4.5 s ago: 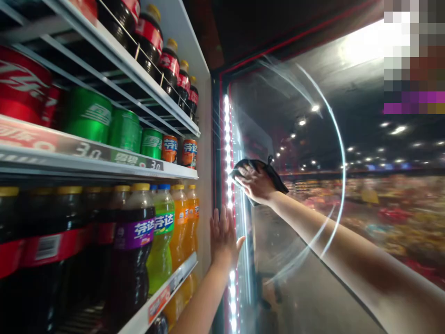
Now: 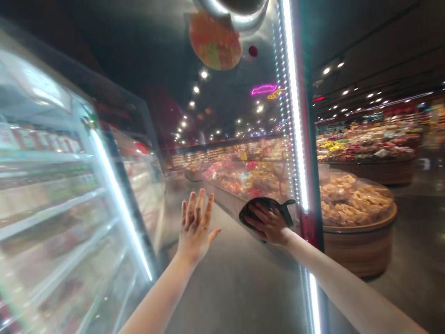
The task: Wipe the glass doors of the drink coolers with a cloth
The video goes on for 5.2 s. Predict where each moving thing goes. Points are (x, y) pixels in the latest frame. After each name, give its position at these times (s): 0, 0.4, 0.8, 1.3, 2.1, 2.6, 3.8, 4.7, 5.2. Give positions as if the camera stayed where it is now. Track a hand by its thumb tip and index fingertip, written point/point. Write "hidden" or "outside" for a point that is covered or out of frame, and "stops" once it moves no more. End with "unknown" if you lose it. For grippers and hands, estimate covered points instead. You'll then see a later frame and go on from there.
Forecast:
left hand: (217, 227)/(212, 198) (196, 243)/(191, 214) (160, 269)/(157, 238) (105, 315)/(96, 278) outside outside outside outside outside
right hand: (259, 221)/(250, 214) (249, 193)/(252, 176) (244, 223)/(238, 211) (207, 267)/(188, 271) (90, 279)/(72, 264) outside outside outside unknown

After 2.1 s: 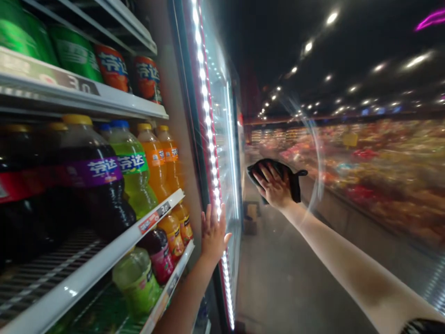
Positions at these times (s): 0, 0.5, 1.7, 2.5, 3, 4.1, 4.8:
left hand: (228, 231)/(224, 205) (222, 239)/(215, 212) (214, 226)/(206, 203) (215, 240)/(204, 217) (214, 247)/(205, 222) (230, 221)/(223, 198) (261, 211)/(257, 188)
right hand: (261, 186)/(254, 173) (251, 218)/(238, 215) (227, 131)/(218, 126) (219, 212)/(203, 211) unknown

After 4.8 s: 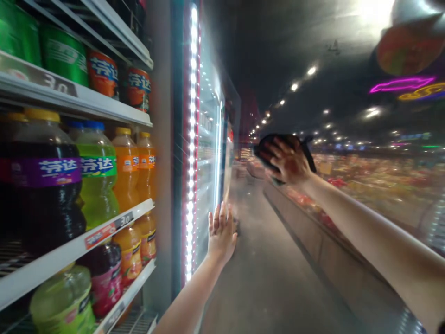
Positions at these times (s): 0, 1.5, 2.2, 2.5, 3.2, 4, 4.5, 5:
left hand: (234, 231)/(231, 206) (318, 222)/(330, 195) (358, 227)/(385, 204) (380, 222)/(415, 198) (387, 230)/(424, 210) (374, 263)/(398, 254) (368, 279)/(383, 268) (330, 293)/(342, 289)
right hand: (268, 172)/(262, 160) (384, 169)/(374, 152) (431, 217)/(410, 215) outside outside (431, 271)/(439, 256) (401, 264)/(393, 249) (381, 288)/(397, 281)

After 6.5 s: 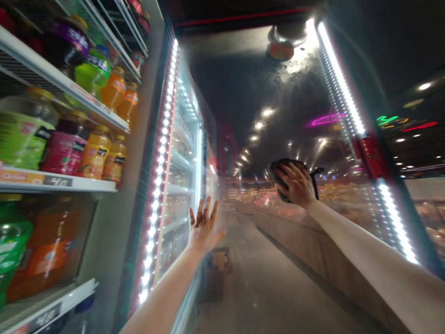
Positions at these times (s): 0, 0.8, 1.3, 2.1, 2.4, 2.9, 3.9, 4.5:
left hand: (220, 228)/(216, 201) (196, 253)/(191, 219) (167, 259)/(166, 221) (173, 267)/(160, 236) (194, 253)/(181, 224) (263, 233)/(262, 206) (282, 238)/(278, 211) (281, 248)/(267, 218)
right hand: (276, 183)/(272, 171) (210, 203)/(200, 194) (172, 173)/(171, 164) unknown

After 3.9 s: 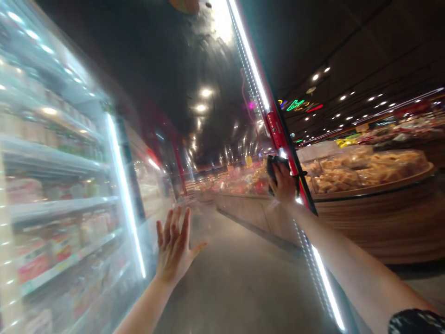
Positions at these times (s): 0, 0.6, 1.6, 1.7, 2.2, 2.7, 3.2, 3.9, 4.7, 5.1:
left hand: (202, 236)/(188, 211) (199, 248)/(174, 224) (175, 264)/(148, 240) (175, 267)/(146, 244) (186, 268)/(160, 240) (213, 261)/(204, 231) (231, 255)/(230, 230) (241, 253)/(240, 232) (205, 274)/(201, 250) (173, 287)/(161, 260)
right hand: (264, 179)/(264, 165) (233, 203)/(226, 191) (200, 166)/(199, 152) (176, 191)/(168, 180) (213, 189)/(204, 176) (240, 216)/(229, 209) (266, 226)/(258, 213) (285, 224)/(285, 208) (247, 251)/(235, 244) (190, 222)/(181, 209)

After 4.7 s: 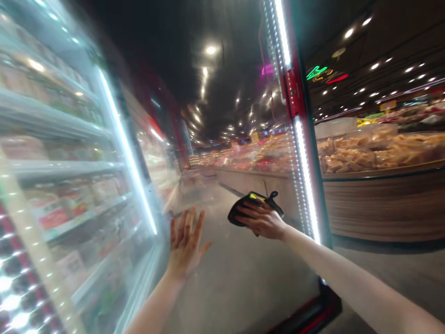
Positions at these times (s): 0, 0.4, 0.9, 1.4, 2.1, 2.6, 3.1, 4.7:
left hand: (206, 236)/(203, 214) (176, 244)/(162, 220) (148, 266)/(129, 239) (126, 283)/(96, 255) (89, 309)/(51, 288) outside/(3, 325) outside outside
right hand: (248, 218)/(236, 212) (191, 187)/(181, 174) (164, 168)/(158, 151) (157, 200)/(143, 188) (110, 215)/(90, 200) unknown

